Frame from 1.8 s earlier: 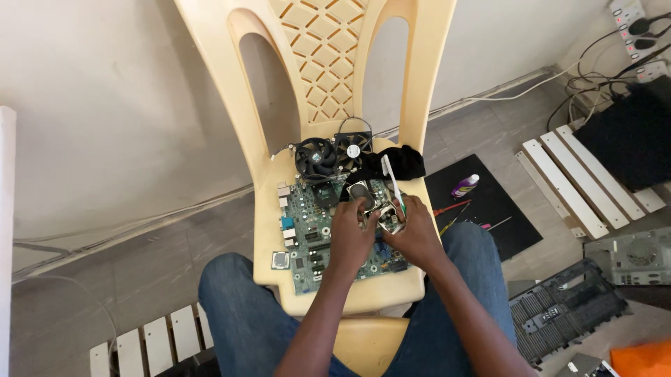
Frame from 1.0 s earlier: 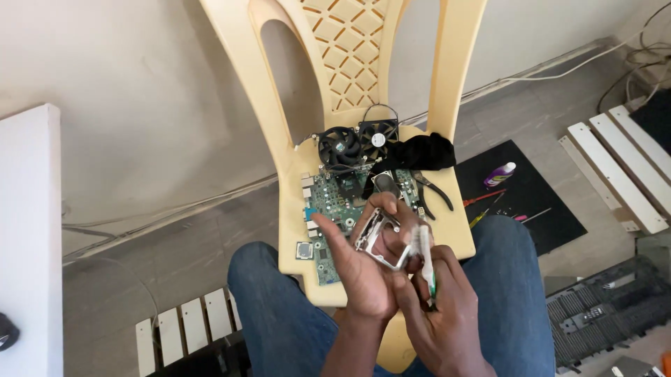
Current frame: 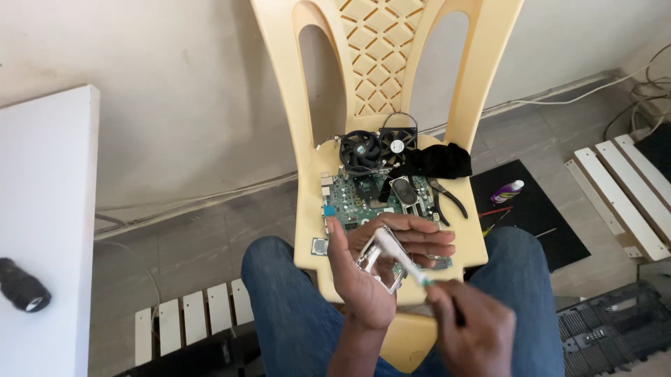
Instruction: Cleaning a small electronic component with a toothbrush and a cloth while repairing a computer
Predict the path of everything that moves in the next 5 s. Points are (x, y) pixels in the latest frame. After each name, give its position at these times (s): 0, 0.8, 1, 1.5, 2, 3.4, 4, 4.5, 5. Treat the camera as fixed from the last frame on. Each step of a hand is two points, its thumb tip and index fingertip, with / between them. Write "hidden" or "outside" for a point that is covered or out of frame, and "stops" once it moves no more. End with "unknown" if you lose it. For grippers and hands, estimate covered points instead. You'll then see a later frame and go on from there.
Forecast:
metal CPU socket bracket: (383, 262) (350, 277) (338, 272) (334, 279) (347, 261) (372, 270) (362, 311) (352, 314) (348, 316)
white and green toothbrush: (409, 264) (417, 291) (405, 308) (399, 303) (444, 227) (442, 204) stops
black cloth: (438, 161) (438, 161) (438, 161) (438, 161) (438, 161) (387, 309) (391, 345) (432, 335) (384, 315)
left hand: (330, 219)/(431, 233) (300, 218)/(386, 256) (292, 222)/(367, 261) (273, 233)/(361, 253) (304, 227)/(356, 233) (341, 239)/(378, 257) (351, 263)/(382, 306) (311, 264)/(369, 282) (334, 281)/(395, 260)
right hand: (432, 289)/(429, 300) (429, 323)/(428, 320) (418, 331)/(416, 331) (420, 325)/(420, 322) (453, 250)/(451, 247) (375, 308)/(371, 287) (423, 315)/(432, 302) (432, 336)/(418, 317) (361, 303)/(367, 296)

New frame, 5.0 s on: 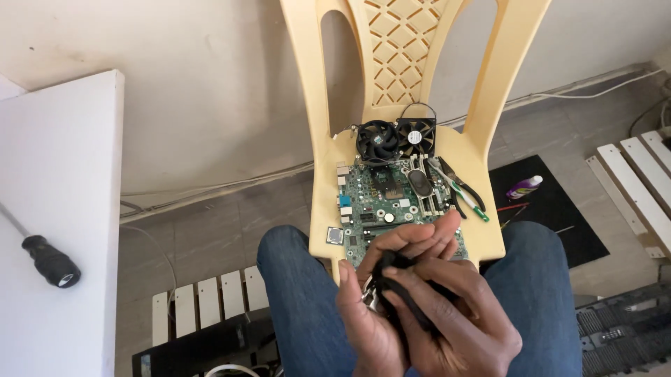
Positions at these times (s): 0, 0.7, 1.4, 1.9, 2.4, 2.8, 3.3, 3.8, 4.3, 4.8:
metal CPU socket bracket: (372, 292) (353, 286) (364, 281) (387, 265) (382, 258) (368, 252) (382, 257) (363, 277) (357, 281) (369, 274)
black cloth: (407, 293) (401, 293) (418, 300) (420, 303) (414, 315) (423, 290) (402, 279) (407, 288) (418, 294) (402, 285)
left hand: (359, 257)/(421, 240) (331, 274)/(388, 238) (326, 256)/(374, 249) (342, 241)/(392, 236) (330, 215)/(411, 219) (308, 216)/(375, 234) (339, 237)/(405, 247) (304, 259)/(381, 258) (274, 259)/(360, 261) (299, 236)/(374, 259)
right hand: (386, 279)/(392, 273) (385, 271)/(390, 270) (401, 289)/(411, 277) (405, 297)/(409, 270) (434, 272)/(421, 254) (458, 273)/(456, 258) (393, 264)/(395, 250) (397, 281)/(398, 278) (417, 284)/(419, 273) (416, 298)/(390, 295)

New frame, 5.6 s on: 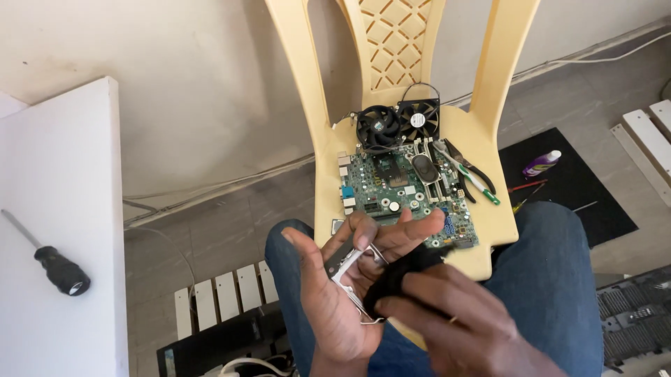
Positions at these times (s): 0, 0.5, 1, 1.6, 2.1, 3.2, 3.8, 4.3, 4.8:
metal CPU socket bracket: (356, 278) (366, 280) (391, 281) (397, 270) (406, 278) (461, 132) hidden hidden hidden
white and green toothbrush: (470, 175) (470, 175) (470, 175) (470, 175) (470, 175) (470, 175) (470, 175) (464, 169) (464, 162)
black cloth: (404, 281) (406, 305) (419, 301) (425, 287) (448, 278) (571, 261) (463, 130) stops
small oval speaker with wire: (425, 168) (425, 168) (425, 168) (425, 168) (425, 168) (430, 160) (417, 169) (378, 187) (277, 266)
left hand: (288, 225)/(359, 248) (305, 243)/(383, 258) (348, 271)/(415, 272) (369, 298)/(419, 258) (383, 259)/(426, 266) (444, 160)/(411, 149) (429, 168)/(408, 161) (398, 185)/(402, 164) (293, 255)/(313, 228)
right hand: (420, 314)/(386, 298) (373, 309)/(370, 298) (399, 296)/(405, 287) (418, 289)/(418, 274) (467, 255)/(453, 247) (594, 232)/(581, 208) (477, 159)/(483, 148) (476, 189)/(486, 183) (481, 186)/(490, 185)

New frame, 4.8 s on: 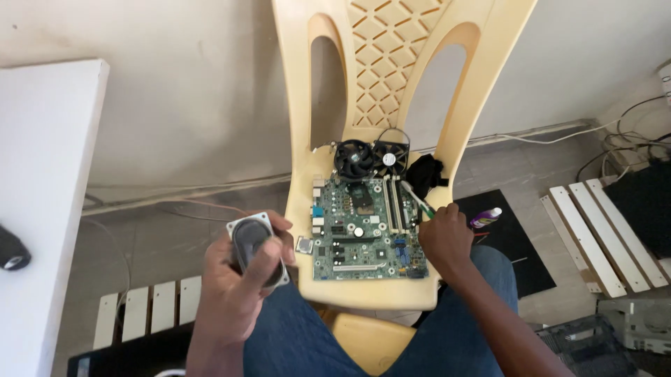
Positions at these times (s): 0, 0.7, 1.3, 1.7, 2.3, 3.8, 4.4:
white and green toothbrush: (421, 203) (425, 319) (362, 306) (358, 308) (361, 307) (337, 339) (362, 321)
small oval speaker with wire: (258, 252) (304, 267) (325, 288) (319, 288) (305, 291) (295, 303) (283, 299)
left hand: (270, 249)/(288, 231) (279, 253)/(299, 247) (276, 278)/(337, 283) (245, 303)/(332, 291) (228, 314)/(328, 289) (214, 311)/(314, 309) (207, 311)/(298, 304)
right hand: (433, 226)/(441, 227) (427, 336)/(420, 321) (386, 310)/(388, 311) (387, 317)/(387, 313) (379, 321)/(380, 321) (375, 331)/(379, 326) (382, 326)/(384, 326)

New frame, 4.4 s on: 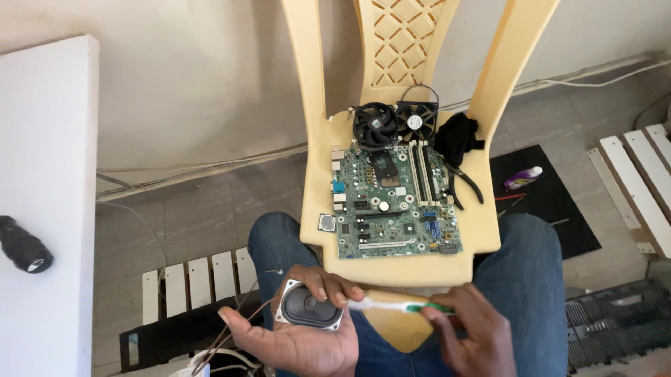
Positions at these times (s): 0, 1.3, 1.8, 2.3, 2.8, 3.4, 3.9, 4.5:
white and green toothbrush: (396, 307) (382, 321) (400, 296) (384, 310) (417, 269) (450, 265) (441, 265) (440, 244)
small oval speaker with wire: (310, 306) (357, 317) (353, 300) (343, 292) (365, 277) (394, 279) (402, 270) (373, 272)
left hand: (230, 314)/(327, 300) (285, 326)/(382, 314) (271, 327)/(383, 300) (267, 320)/(380, 285) (291, 284)/(402, 265) (343, 311)/(437, 284) (341, 297)/(435, 282) (341, 289)/(406, 258)
right hand: (419, 315)/(421, 312) (412, 319)/(416, 324) (419, 322)/(421, 323) (418, 305)/(419, 311) (437, 293)/(432, 301) (482, 254)/(484, 265) (491, 239)/(491, 245) (477, 236)/(473, 247)

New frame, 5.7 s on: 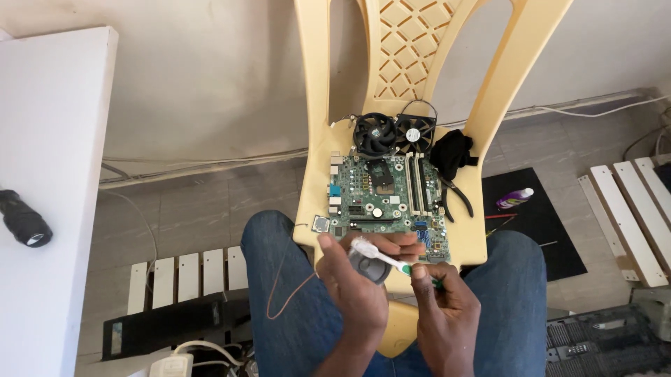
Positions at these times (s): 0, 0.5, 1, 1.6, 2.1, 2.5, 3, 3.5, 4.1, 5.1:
white and green toothbrush: (389, 260) (387, 263) (388, 277) (403, 270) (393, 289) (397, 291) (418, 258) (415, 272) (481, 277) (431, 276)
small oval speaker with wire: (369, 266) (354, 261) (337, 250) (337, 249) (335, 247) (340, 246) (352, 245) (399, 260) (408, 252) (367, 253)
left hand: (323, 244)/(394, 252) (296, 246)/(373, 249) (258, 250)/(354, 247) (252, 246)/(346, 242) (257, 228)/(338, 242) (294, 207)/(342, 241) (305, 208)/(364, 241) (370, 244)/(419, 251) (365, 216)/(417, 245) (302, 243)/(389, 247)
right hand: (419, 271)/(415, 284) (423, 279)/(423, 287) (420, 280)/(425, 288) (431, 277)/(433, 281) (428, 281)/(431, 286) (433, 285)/(443, 286) (449, 271)/(458, 273) (443, 289)/(435, 317) (417, 291)/(422, 276) (458, 280)/(443, 303)

